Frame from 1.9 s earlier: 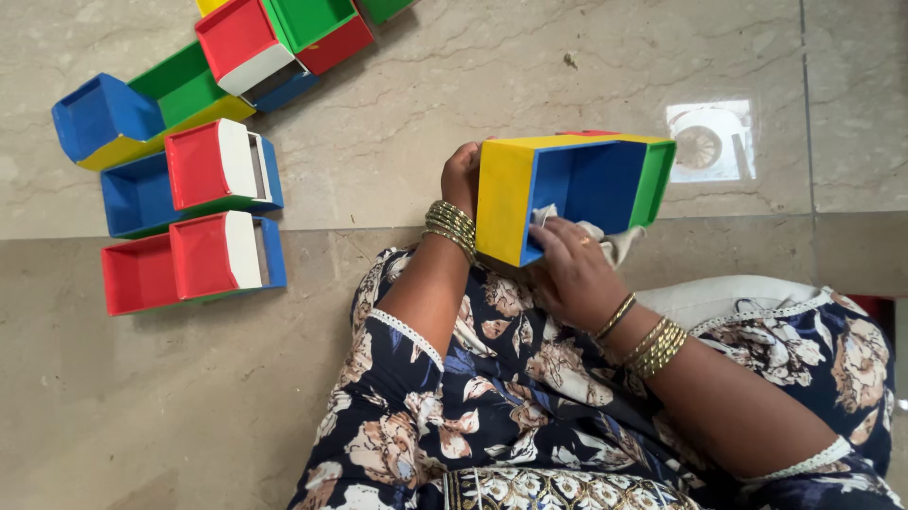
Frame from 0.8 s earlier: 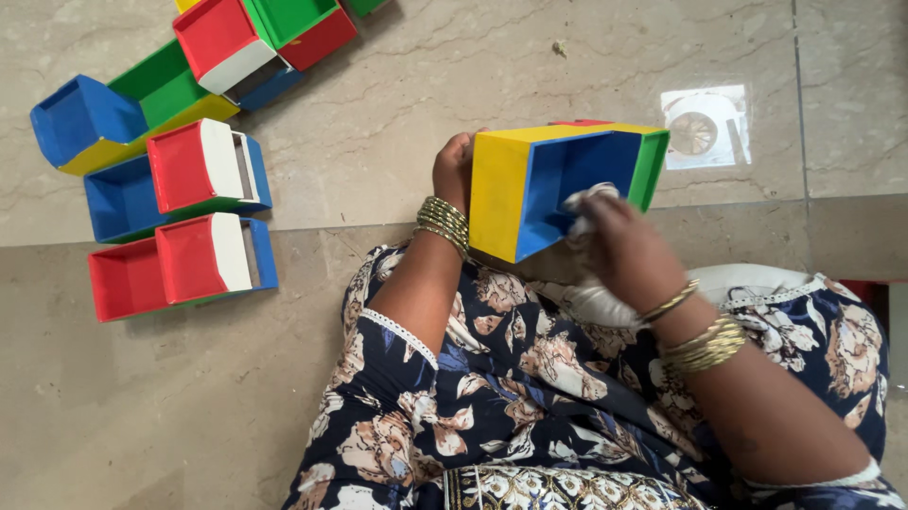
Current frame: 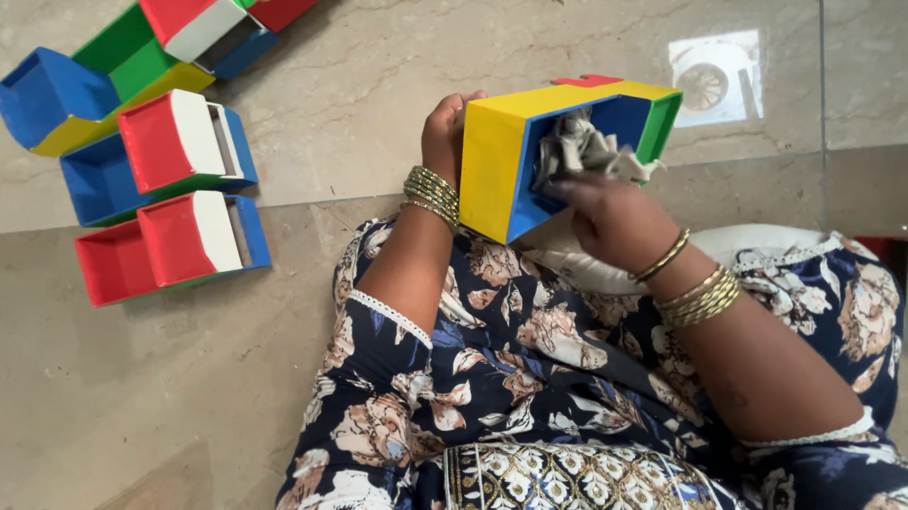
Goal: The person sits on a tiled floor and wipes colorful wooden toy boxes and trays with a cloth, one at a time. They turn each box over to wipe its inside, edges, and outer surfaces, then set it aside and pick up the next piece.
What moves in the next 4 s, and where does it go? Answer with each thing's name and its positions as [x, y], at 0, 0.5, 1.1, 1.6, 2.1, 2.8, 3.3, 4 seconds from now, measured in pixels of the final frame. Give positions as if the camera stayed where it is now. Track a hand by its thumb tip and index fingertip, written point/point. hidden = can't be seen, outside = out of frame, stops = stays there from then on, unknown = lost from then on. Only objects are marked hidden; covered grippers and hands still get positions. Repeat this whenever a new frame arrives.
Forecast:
yellow wooden toy truck with blue bed and green roof: [562, 153] [561, 147] [552, 136] [558, 141] [563, 148] [564, 145] [565, 159] [567, 156]
beige wiping cloth: [585, 153] [584, 141] [565, 126] [574, 133] [544, 134] [553, 128] [556, 150] [558, 140]
left hand: [480, 95]/[485, 119] [473, 85]/[482, 113] [444, 80]/[468, 96] [455, 87]/[475, 100] [464, 98]/[480, 109] [462, 102]/[489, 112] [482, 107]/[495, 115] [476, 97]/[492, 112]
right hand: [582, 212]/[552, 182] [572, 198]/[565, 187] [580, 182]/[538, 164] [575, 167]/[583, 121] [532, 203]/[520, 169] [544, 179]/[549, 171] [538, 203]/[526, 171] [543, 195]/[537, 172]

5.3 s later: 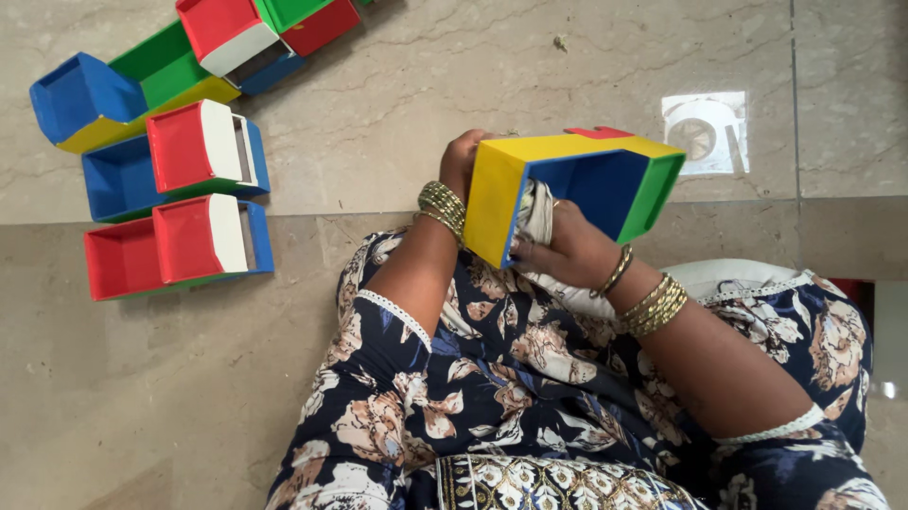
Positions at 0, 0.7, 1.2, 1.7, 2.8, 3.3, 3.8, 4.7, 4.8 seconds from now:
yellow wooden toy truck with blue bed and green roof: [567, 188] [571, 184] [547, 166] [556, 188] [563, 196] [555, 186] [550, 182] [543, 165] [541, 165]
beige wiping cloth: [536, 215] [652, 206] [618, 157] [609, 174] [539, 228] [648, 168] [643, 174] [631, 225] [651, 176]
left hand: [498, 133]/[505, 143] [495, 128]/[505, 149] [493, 127]/[502, 132] [492, 132]/[501, 142] [488, 138]/[492, 148] [486, 130]/[491, 137] [480, 125]/[485, 137] [481, 127]/[479, 137] [474, 120]/[486, 127]
right hand: [514, 249]/[506, 230] [664, 204]/[663, 204] [620, 201]/[638, 158] [629, 184]/[640, 174] [565, 253]/[546, 258] [633, 198]/[651, 170] [639, 196]/[647, 193] [650, 193]/[635, 183] [669, 174]/[663, 157]

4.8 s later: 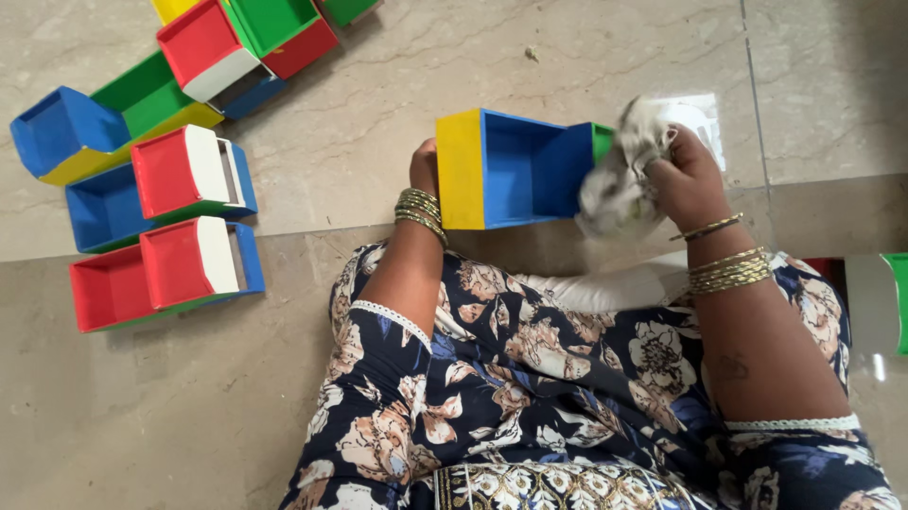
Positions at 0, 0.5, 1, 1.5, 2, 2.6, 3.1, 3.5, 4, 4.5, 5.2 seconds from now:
yellow wooden toy truck with blue bed and green roof: [522, 170] [531, 191] [531, 235] [533, 218] [536, 190] [536, 235] [535, 226] [540, 190] [547, 155] [561, 124] [512, 148]
beige wiping cloth: [627, 173] [649, 164] [588, 172] [618, 179] [625, 162] [595, 158] [621, 148] [656, 122] [680, 134] [722, 127] [665, 128]
left hand: [454, 130]/[467, 137] [469, 140]/[471, 148] [505, 175]/[497, 176] [504, 153]/[492, 164] [467, 140]/[475, 143] [512, 170]/[501, 170] [482, 176]/[462, 190] [477, 181]/[467, 135] [465, 157]/[444, 94] [458, 127]/[469, 121] [444, 141]/[428, 115]
right hand: [644, 170]/[637, 155] [669, 149]/[667, 132] [597, 217]/[591, 179] [608, 227]/[621, 155] [615, 205]/[630, 164] [599, 191]/[595, 176] [609, 173]/[624, 166] [630, 165]/[640, 122] [644, 163]/[673, 99] [671, 162]/[709, 101] [657, 140]/[676, 113]

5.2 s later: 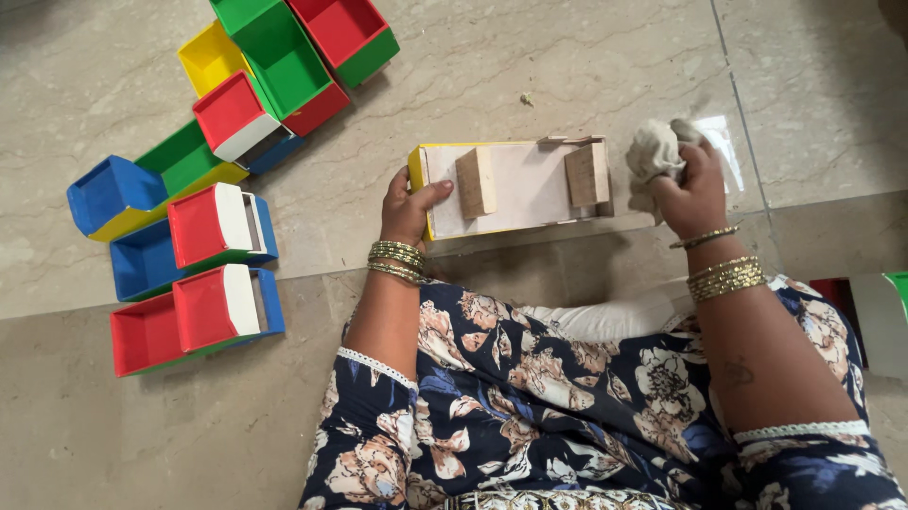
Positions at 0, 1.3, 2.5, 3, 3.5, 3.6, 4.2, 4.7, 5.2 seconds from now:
yellow wooden toy truck with blue bed and green roof: [511, 187] [534, 200] [534, 197] [534, 187] [538, 187] [551, 194] [552, 209] [543, 208] [526, 193]
beige wiping cloth: [657, 160] [719, 159] hidden [830, 223] [742, 245] [746, 240] [768, 208] [784, 185] [623, 251]
left hand: [446, 185]/[431, 162] [479, 204]/[452, 159] [477, 195]/[453, 159] [469, 177]/[453, 161] [456, 160]/[468, 167] [471, 169]/[480, 170] [488, 190]/[481, 174] [472, 189]/[464, 173] [454, 177]/[452, 174]
right hand: [651, 172]/[666, 146] [702, 181]/[726, 138] [747, 271]/[809, 229] [749, 271]/[796, 242] [658, 294]/[670, 249] [736, 369]/[786, 345] [725, 375]/[755, 352] [713, 248]/[723, 228] [644, 248]/[636, 229]

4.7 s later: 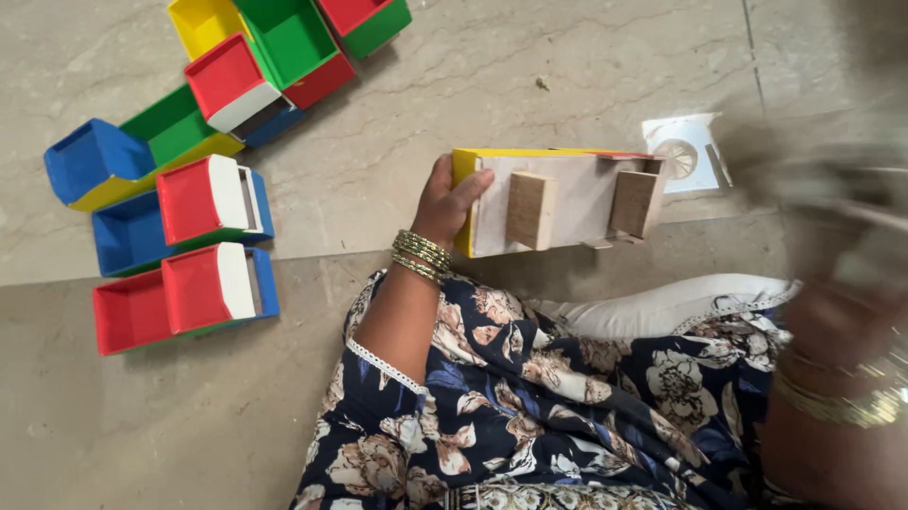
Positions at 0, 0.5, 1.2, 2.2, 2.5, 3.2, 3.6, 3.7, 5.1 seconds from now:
yellow wooden toy truck with blue bed and green roof: [558, 200] [539, 182] [536, 186] [533, 208] [536, 206] [561, 180] [727, 211] [800, 216] outside
beige wiping cloth: [823, 191] [636, 247] [635, 191] [720, 164] [695, 201] [711, 200] stops
left hand: [485, 176]/[476, 157] [467, 162]/[462, 159] [468, 174]/[452, 152] [479, 187]/[465, 170] [486, 184]/[467, 169] [499, 180]/[486, 164] [507, 197]/[534, 190] [489, 187]/[516, 180] [521, 222]/[526, 202]
right hand: [742, 252]/[755, 232] [657, 246]/[650, 226] [612, 228]/[638, 175] [674, 201]/[679, 168] [678, 201]/[726, 153] [639, 222]/[683, 171] [751, 276]/[778, 238] [827, 310]/[865, 270] outside

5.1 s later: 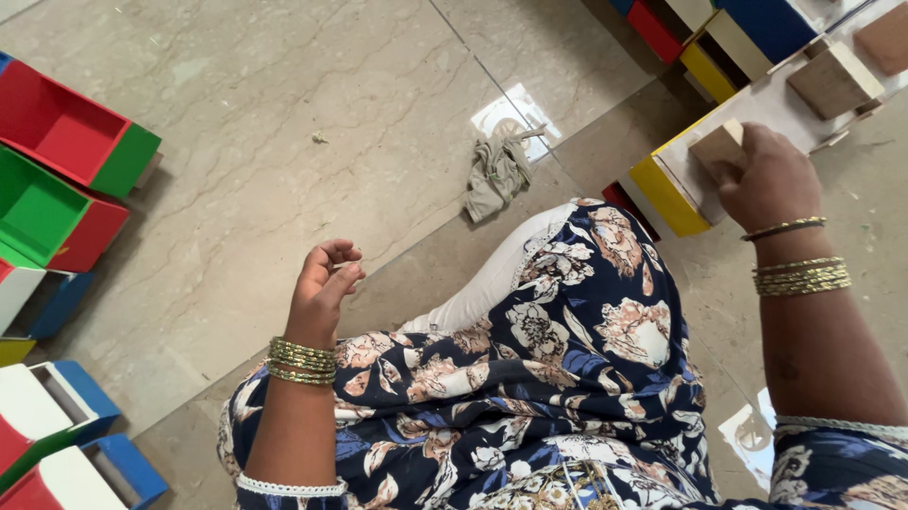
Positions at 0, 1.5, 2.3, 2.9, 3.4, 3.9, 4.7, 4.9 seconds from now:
yellow wooden toy truck with blue bed and green roof: [773, 120] hidden hidden [666, 198] stops
beige wiping cloth: [497, 173] [497, 173] [497, 173] [497, 173] [497, 173] [500, 169] [467, 152] [409, 181]
green wooden toy truck with red bed and red roof: hidden outside outside [396, 201] [356, 208] [343, 216] [347, 228] [348, 241]
left hand: [352, 266]/[350, 246] [148, 472]/outside outside [408, 299]/[369, 199] [317, 242]/[306, 236] [296, 254]/[257, 235] [312, 254]/[291, 230] [320, 262]/[303, 236]
right hand: [719, 166]/[742, 140] [464, 197]/[459, 176] [467, 208]/[449, 185] [466, 128]/[436, 137] [438, 171]/[432, 168] [449, 211]/[446, 180] [480, 133]/[475, 126] [422, 166]/[413, 153]

